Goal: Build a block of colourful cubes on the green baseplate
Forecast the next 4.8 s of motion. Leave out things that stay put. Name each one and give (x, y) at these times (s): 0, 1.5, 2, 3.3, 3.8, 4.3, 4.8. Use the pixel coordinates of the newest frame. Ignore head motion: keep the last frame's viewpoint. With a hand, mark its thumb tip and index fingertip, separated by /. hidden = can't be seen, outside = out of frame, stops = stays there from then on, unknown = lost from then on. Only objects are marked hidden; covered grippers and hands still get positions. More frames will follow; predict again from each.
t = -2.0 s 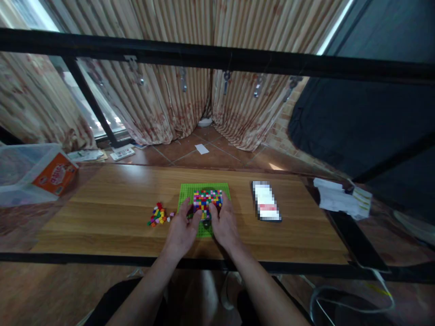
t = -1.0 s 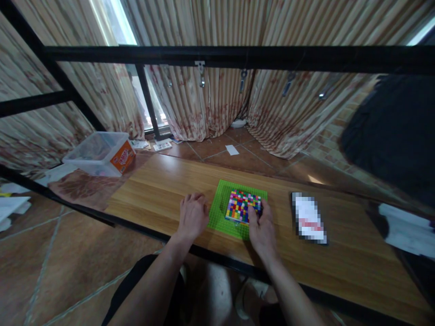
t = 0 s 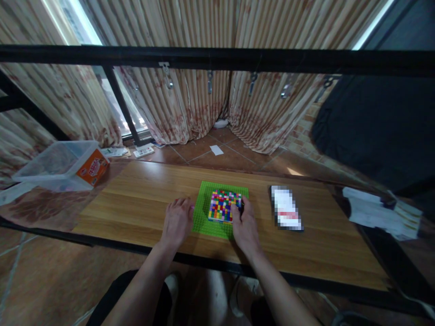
left hand: (192, 208)/(196, 210) (221, 203)/(226, 205) (221, 207)/(224, 200) (221, 206)/(224, 192) stops
right hand: (236, 205)/(241, 196) (248, 197)/(249, 192) (251, 197)/(252, 194) (229, 204)/(241, 192) stops

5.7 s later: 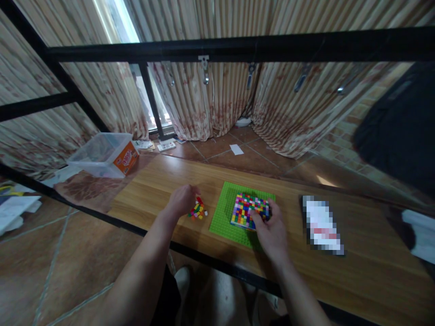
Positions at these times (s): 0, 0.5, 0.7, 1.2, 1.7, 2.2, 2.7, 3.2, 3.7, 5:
small red cube: (199, 199) (203, 195) (215, 194) (241, 203) (246, 208) (247, 209) (246, 208) hidden hidden hidden
left hand: (192, 198)/(199, 196) (198, 197)/(202, 199) (214, 197)/(216, 198) (238, 209)/(242, 212) (242, 211)/(246, 211) stops
right hand: (254, 209)/(267, 199) (254, 209)/(268, 200) (257, 205)/(270, 196) (267, 204)/(270, 198) (264, 204)/(267, 199) (254, 208)/(269, 196) stops

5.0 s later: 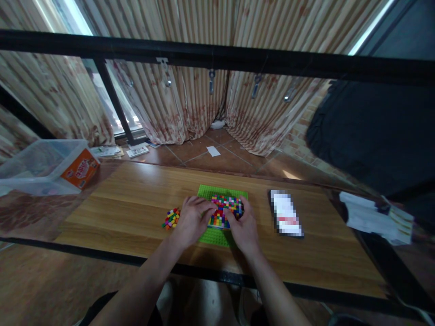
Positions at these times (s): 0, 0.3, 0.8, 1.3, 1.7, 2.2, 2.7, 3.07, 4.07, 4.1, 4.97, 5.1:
left hand: (215, 210)/(219, 212) (216, 210)/(219, 212) (214, 209)/(214, 206) (215, 210)/(214, 206) (216, 211)/(216, 208) (215, 211)/(215, 208) (186, 201)/(191, 201) (170, 211)/(177, 212) (210, 213)/(214, 214) stops
right hand: (228, 208)/(239, 196) (228, 208)/(239, 196) (222, 209)/(239, 195) (221, 208)/(236, 194) (221, 208)/(236, 194) (221, 208)/(236, 194) (223, 208)/(237, 195) (225, 208)/(238, 196) (224, 207)/(237, 195) (224, 207)/(237, 195) (217, 207)/(238, 193) (217, 207)/(237, 193)

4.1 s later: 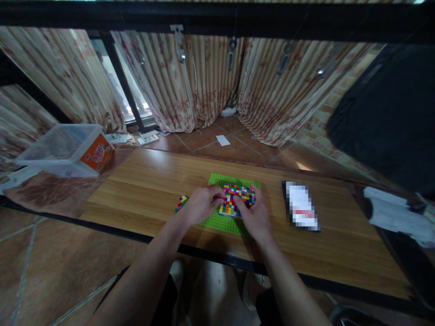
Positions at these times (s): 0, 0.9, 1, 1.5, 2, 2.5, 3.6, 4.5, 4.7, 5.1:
small pink cube: hidden hidden hidden hidden hidden hidden (182, 195) (224, 197) stops
left hand: (222, 201)/(226, 202) (223, 199)/(226, 199) (223, 199)/(226, 200) (223, 199)/(225, 200) (222, 198)/(225, 199) (221, 198)/(224, 200) (178, 202)/(185, 201) (221, 200)/(228, 195) (220, 200)/(228, 194) (219, 199)/(228, 188)
right hand: (236, 196)/(250, 185) (229, 195)/(251, 182) (229, 195)/(250, 182) (229, 195)/(250, 183) (229, 194)/(249, 183) (227, 195)/(248, 184) (228, 196)/(248, 186) (233, 195)/(246, 185) stops

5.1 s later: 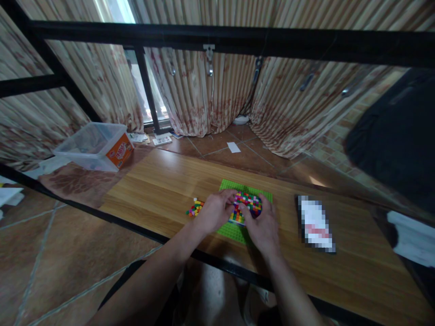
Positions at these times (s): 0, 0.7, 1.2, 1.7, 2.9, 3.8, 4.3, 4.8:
small white cube: (195, 199) (195, 199) (195, 199) (195, 199) hidden (199, 192) (224, 198) (230, 203)
left hand: (230, 206)/(240, 195) (229, 206)/(240, 192) (232, 206)/(238, 187) (231, 206)/(240, 190) unknown

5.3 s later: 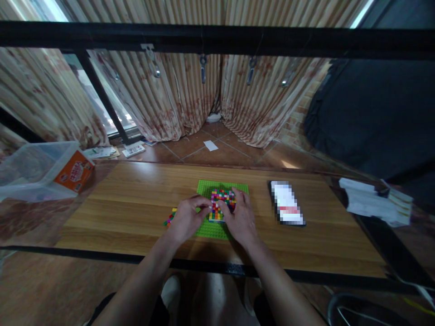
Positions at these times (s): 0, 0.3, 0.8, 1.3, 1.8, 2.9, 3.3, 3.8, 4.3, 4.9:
left hand: (210, 209)/(214, 211) (210, 209)/(216, 210) (210, 209)/(215, 210) (210, 209)/(213, 211) (211, 209)/(213, 211) (213, 202)/(212, 206) (214, 204)/(213, 205) (214, 204)/(214, 205) (211, 203)/(214, 204) (154, 189)/(158, 190)
right hand: (221, 201)/(231, 188) (220, 201)/(232, 188) (217, 204)/(232, 188) (217, 204)/(232, 189) (217, 204)/(232, 189) (233, 193)/(238, 188) (232, 194)/(237, 188) (233, 196)/(238, 189) (233, 197)/(240, 189) (199, 216)/(197, 206)

